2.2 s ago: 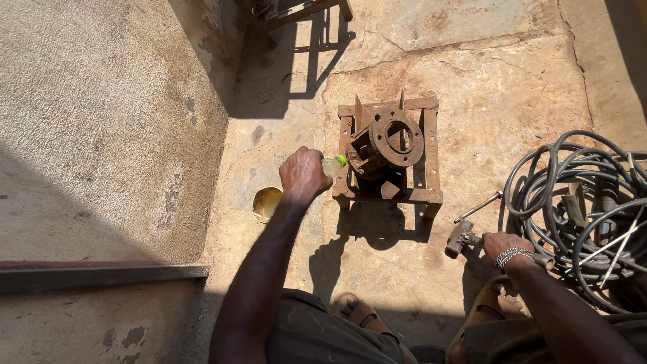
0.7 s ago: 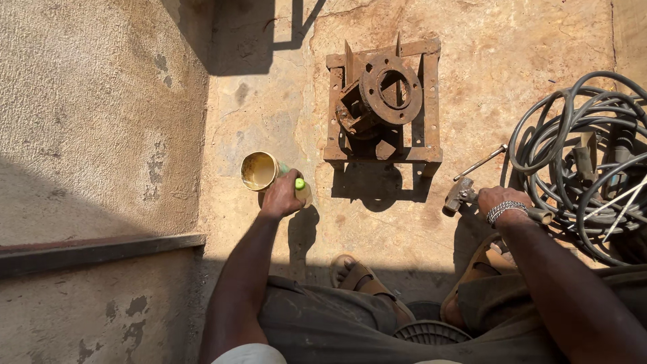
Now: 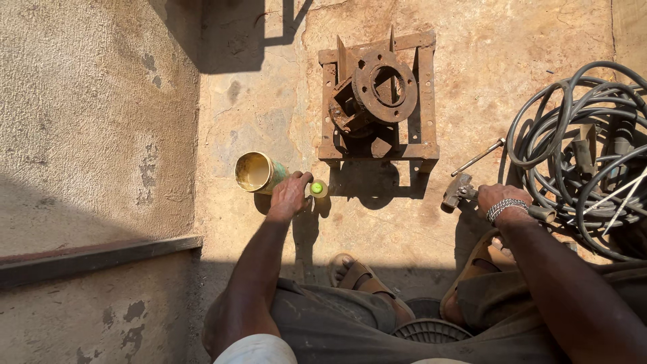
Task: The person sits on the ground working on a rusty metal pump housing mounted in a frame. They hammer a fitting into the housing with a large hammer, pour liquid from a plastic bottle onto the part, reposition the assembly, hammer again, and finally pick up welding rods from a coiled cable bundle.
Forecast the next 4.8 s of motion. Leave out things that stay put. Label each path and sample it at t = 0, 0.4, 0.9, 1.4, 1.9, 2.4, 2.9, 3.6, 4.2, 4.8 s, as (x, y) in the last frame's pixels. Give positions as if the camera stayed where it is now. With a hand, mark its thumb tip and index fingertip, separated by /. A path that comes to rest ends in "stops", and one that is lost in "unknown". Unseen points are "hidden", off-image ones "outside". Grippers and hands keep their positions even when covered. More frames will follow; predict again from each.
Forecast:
small plastic bottle with green cap: (318, 192) (354, 194) (366, 191) (304, 169) (312, 168) stops
large hammer with black handle: (468, 194) (468, 194) (468, 194) (470, 193) (471, 193) (470, 192) (466, 196) (466, 193) (467, 190) (456, 120)
long steel bolt used as a punch: (478, 157) (478, 157) (478, 157) (478, 157) (478, 157) (478, 157) (478, 157) (497, 133) (329, 48) (371, 61)
left hand: (309, 200)/(308, 179) (331, 204)/(339, 176) (354, 194)/(354, 185) (311, 167)/(297, 152) (319, 167)/(306, 152) (315, 173)/(297, 148) (414, 196)/(411, 186) (483, 147)/(484, 136) (339, 60)/(333, 48) (367, 73)/(370, 49)
right hand: (480, 209)/(487, 197) (481, 204)/(486, 196) (484, 206)/(486, 197) (489, 191)/(488, 193) (489, 189)/(489, 192) (488, 188)/(488, 191) (478, 200)/(480, 198) (491, 186)/(499, 181) (457, 201)/(467, 196) (439, 161)/(446, 153)

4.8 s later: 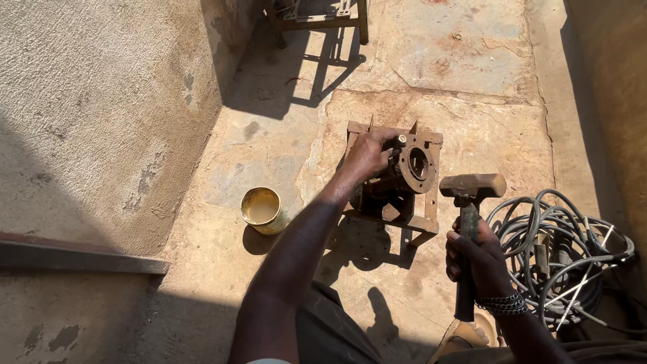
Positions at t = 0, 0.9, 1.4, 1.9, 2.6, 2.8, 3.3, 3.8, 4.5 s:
large hammer with black handle: (470, 207) (461, 193) (434, 182) (431, 185) (426, 182) (434, 179) (447, 182) (430, 184) (434, 179)
long steel bolt used as a punch: (399, 145) (399, 163) (397, 163) (393, 160) (395, 161) (396, 161) (397, 162) (393, 158) (389, 157)
left hand: (393, 152)/(400, 136) (386, 173)/(399, 157) (389, 173)/(399, 158) (382, 172)/(396, 154) (393, 182)/(405, 164) (397, 181)/(410, 166) (390, 170)/(404, 154) (387, 168)/(402, 155) (386, 162)/(397, 154)
right hand: (453, 237)/(456, 232) (442, 228)/(446, 219) (419, 207)/(423, 206) (419, 212)/(422, 210) (414, 207)/(417, 205) (427, 202)/(426, 201) (441, 200)/(435, 208) (427, 203)/(422, 212) (429, 200)/(422, 203)

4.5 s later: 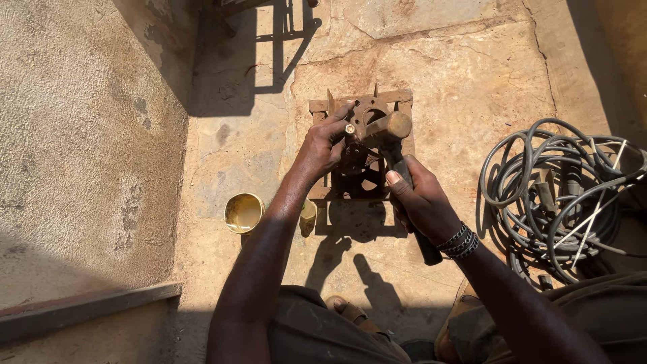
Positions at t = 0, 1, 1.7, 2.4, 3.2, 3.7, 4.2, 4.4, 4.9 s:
large hammer with black handle: (391, 150) (392, 148) (392, 133) (397, 130) (392, 140) (382, 140) (397, 132) (420, 126) (397, 132)
long steel bolt used as a punch: (350, 131) (351, 124) (354, 129) (351, 126) (346, 124) (345, 123) (343, 123) (344, 124) (338, 117)
left hand: (347, 139)/(357, 127) (350, 134)/(355, 124) (347, 140)/(357, 117) (341, 136)/(353, 115) (339, 134)/(349, 117) (341, 134)/(351, 116) (335, 134)/(346, 118) (337, 137)/(349, 118) (333, 130)/(345, 118)
right hand: (389, 175)/(386, 178) (395, 172)/(392, 179) (383, 151)/(381, 132) (401, 163)/(393, 165) (393, 165)/(390, 168) (380, 161)/(377, 165) (398, 163)/(393, 162) (391, 158)/(384, 140) (393, 158)/(391, 165)

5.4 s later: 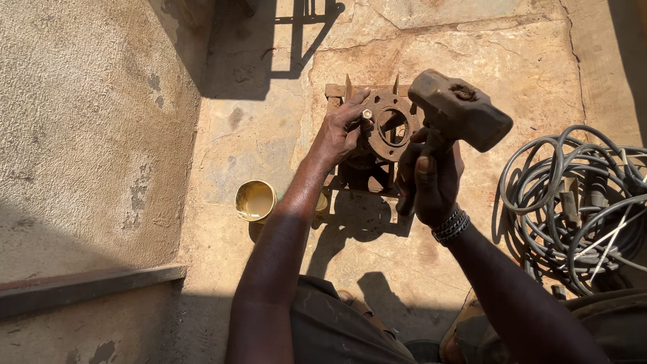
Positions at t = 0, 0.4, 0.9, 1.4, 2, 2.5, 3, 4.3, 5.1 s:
large hammer with black handle: (450, 124) (417, 130) (490, 93) (421, 124) (424, 106) (424, 120) (425, 114) (480, 89) (444, 101)
left hand: (357, 129)/(375, 107) (352, 125)/(369, 110) (353, 130)/(373, 102) (354, 120)/(369, 103) (353, 126)/(369, 96) (360, 124)/(373, 104) (356, 128)/(375, 106) (354, 128)/(372, 99) (354, 121)/(370, 91)
right hand: (412, 144)/(405, 128) (419, 163)/(414, 170) (445, 138)/(428, 123) (421, 157)/(416, 163) (404, 124)/(395, 110) (423, 146)/(412, 154) (428, 143)/(413, 151) (446, 132)/(426, 121) (442, 149)/(425, 145)

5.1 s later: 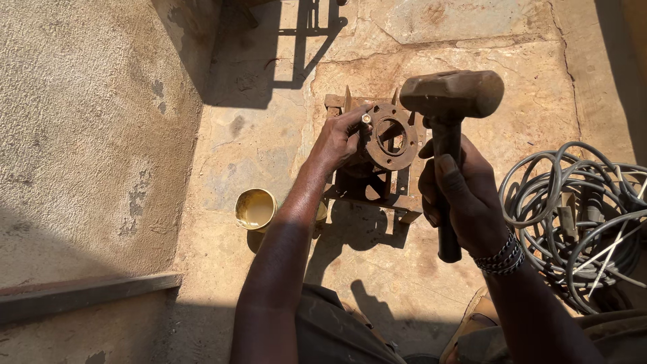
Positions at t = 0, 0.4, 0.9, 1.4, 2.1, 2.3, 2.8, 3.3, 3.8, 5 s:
large hammer with black handle: (449, 116) (392, 124) (433, 116) (401, 121) (498, 98) (387, 128) (431, 119) (389, 126) (413, 139) (510, 111)
right hand: (447, 163)/(429, 158) (390, 151)/(386, 151) (437, 157)/(423, 161) (399, 147)/(394, 154) (448, 143)/(427, 125) (383, 148)/(383, 152) (434, 159)/(420, 165) (387, 145)/(388, 151) (414, 166)/(409, 177) (462, 156)/(438, 142)

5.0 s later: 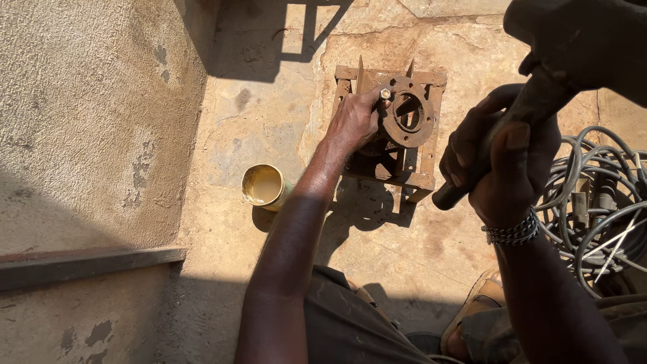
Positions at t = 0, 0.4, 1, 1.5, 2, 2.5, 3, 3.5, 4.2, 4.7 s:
large hammer with black handle: (561, 76) (449, 109) (445, 117) (447, 109) (427, 104) (439, 125) (542, 66) (437, 123) (489, 86) (457, 113)
right hand: (502, 125)/(472, 112) (447, 139)/(438, 146) (444, 149)/(432, 155) (446, 142)/(439, 151) (421, 131)/(418, 136) (434, 152)/(429, 164) (490, 118)/(467, 115) (436, 150)/(432, 164) (447, 110)/(433, 108) (453, 144)/(441, 153)

